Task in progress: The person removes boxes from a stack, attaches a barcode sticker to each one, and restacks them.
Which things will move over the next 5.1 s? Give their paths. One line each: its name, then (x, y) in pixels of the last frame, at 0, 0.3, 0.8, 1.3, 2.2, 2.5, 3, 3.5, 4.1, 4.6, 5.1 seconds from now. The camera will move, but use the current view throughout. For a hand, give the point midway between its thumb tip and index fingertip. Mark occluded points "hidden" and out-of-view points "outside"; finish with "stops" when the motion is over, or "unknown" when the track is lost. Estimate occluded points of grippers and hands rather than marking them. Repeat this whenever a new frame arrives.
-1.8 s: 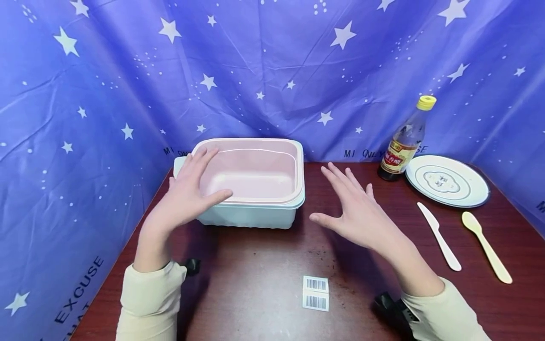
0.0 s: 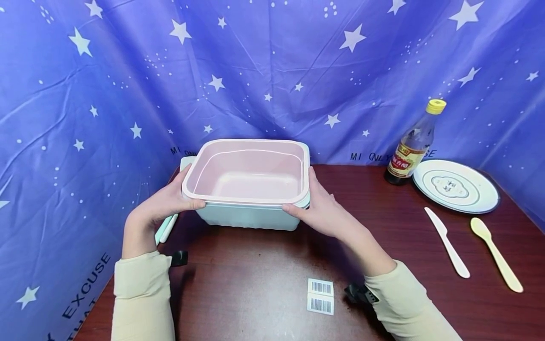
pink plastic tub: (249, 173) (248, 174) (248, 170) (246, 162) (248, 142) (254, 138) (293, 139) (321, 148) (362, 151) (402, 154) (387, 159)
left hand: (207, 183) (205, 182) (202, 178) (196, 170) (187, 159) (191, 158) (229, 158) (252, 164) (290, 163) (321, 164) (317, 167)
right hand: (297, 182) (295, 181) (297, 179) (303, 173) (318, 165) (331, 163) (368, 164) (396, 173) (438, 179) (478, 180) (460, 179)

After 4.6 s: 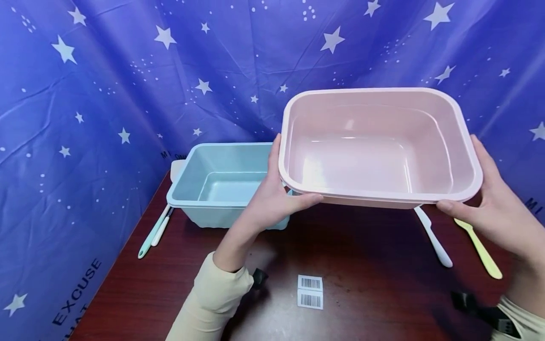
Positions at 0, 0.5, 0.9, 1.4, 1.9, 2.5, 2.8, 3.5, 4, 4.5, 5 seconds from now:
pink plastic tub: (377, 150) (365, 155) (367, 161) (367, 174) (364, 185) (358, 190) stops
barcode sticker: (310, 282) (310, 282) (310, 282) (310, 282) (310, 282) (310, 282) (310, 282) (310, 282) (310, 282) (307, 278) (304, 266)
barcode sticker: (310, 299) (310, 299) (310, 299) (310, 299) (310, 299) (310, 299) (310, 299) (310, 299) (310, 299) (304, 294) (306, 279)
blue sticker backing paper: (310, 291) (310, 291) (310, 291) (310, 291) (310, 291) (310, 291) (310, 291) (310, 291) (310, 291) (305, 286) (304, 272)
left hand: (303, 162) (300, 165) (308, 169) (318, 180) (322, 190) (317, 193) (313, 199) (300, 243) (300, 262) (304, 276) (304, 264)
right hand: (451, 172) (435, 172) (435, 174) (430, 185) (424, 192) (415, 197) (418, 198) (378, 257) (329, 279) (317, 280) (312, 271)

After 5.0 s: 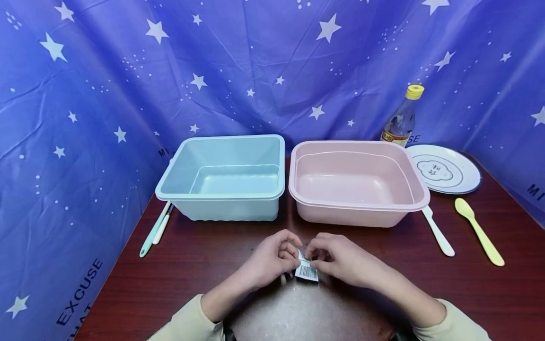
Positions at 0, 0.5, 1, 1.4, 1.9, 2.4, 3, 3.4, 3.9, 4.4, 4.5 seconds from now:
barcode sticker: (304, 260) (306, 255) (306, 255) (313, 255) (320, 250) (318, 270) (324, 268) (312, 234) (328, 231) (329, 218) (329, 217)
left hand: (305, 258) (309, 254) (309, 253) (308, 254) (303, 260) (310, 255) (314, 258) (305, 238) (320, 235) (327, 228) (327, 227)
right hand: (313, 264) (310, 261) (311, 261) (317, 255) (328, 244) (325, 260) (319, 259) (329, 233) (343, 235) (345, 228) (344, 227)

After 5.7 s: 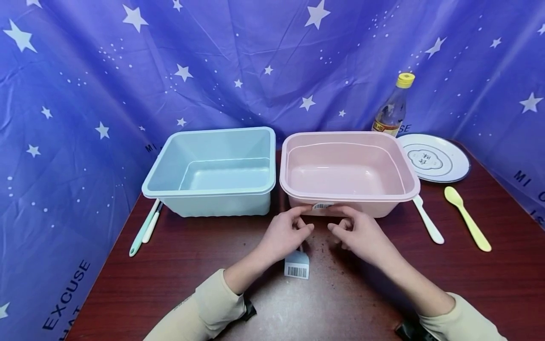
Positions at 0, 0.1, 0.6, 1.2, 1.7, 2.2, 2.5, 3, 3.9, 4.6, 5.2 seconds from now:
barcode sticker: (296, 271) (296, 271) (296, 271) (296, 271) (296, 271) (296, 271) (293, 270) (298, 259) (297, 256) (292, 258) (297, 261)
blue sticker backing paper: (297, 260) (297, 260) (297, 260) (297, 260) (297, 260) (297, 260) (294, 258) (294, 247) (296, 245) (287, 244) (281, 260)
left hand: (317, 217) (315, 216) (312, 215) (310, 226) (291, 238) (287, 255) (289, 256) (296, 244) (300, 242) (284, 236) (278, 246)
right hand: (333, 219) (333, 218) (330, 219) (324, 233) (316, 248) (309, 253) (308, 253) (300, 258) (302, 258) (302, 264) (303, 263)

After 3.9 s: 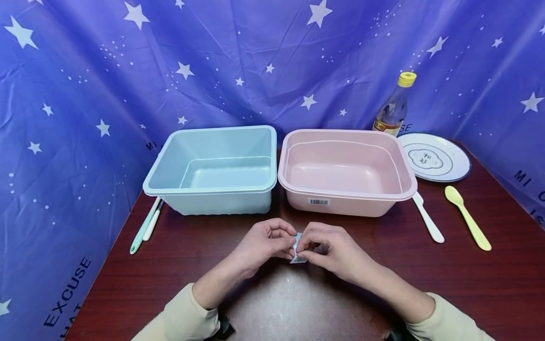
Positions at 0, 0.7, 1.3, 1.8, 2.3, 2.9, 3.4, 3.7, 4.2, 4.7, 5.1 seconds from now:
barcode sticker: (298, 255) (293, 256) (298, 259) (302, 254) (301, 252) (297, 225) (264, 221) (244, 215) (226, 206) stops
blue sticker backing paper: (297, 243) (288, 243) (282, 258) stops
left hand: (301, 240) (284, 234) (278, 244) (299, 249) (295, 246) (287, 226) (259, 227) (241, 225) (227, 218) (224, 215) (228, 218)
right hand: (303, 257) (303, 262) (304, 262) (308, 253) (309, 239) (312, 231) (278, 229) (258, 227) (238, 223) stops

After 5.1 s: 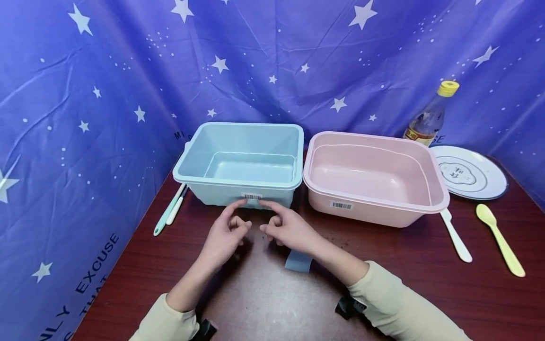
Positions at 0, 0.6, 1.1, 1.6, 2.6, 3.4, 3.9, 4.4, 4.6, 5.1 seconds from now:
pink plastic tub: (373, 178) (373, 178) (373, 178) (373, 178) (373, 178) (373, 178) (378, 179) (382, 182) stops
barcode sticker: (341, 206) (341, 206) (341, 206) (341, 206) (341, 206) (341, 206) (347, 206) (350, 211) stops
left hand: (252, 213) (259, 218) (280, 219) (297, 219) (322, 199) (327, 205) (323, 196) (326, 191) (328, 184) (333, 180)
right hand: (262, 216) (279, 220) (306, 222) (331, 223) (434, 172) (455, 179) (453, 185) (450, 192) stops

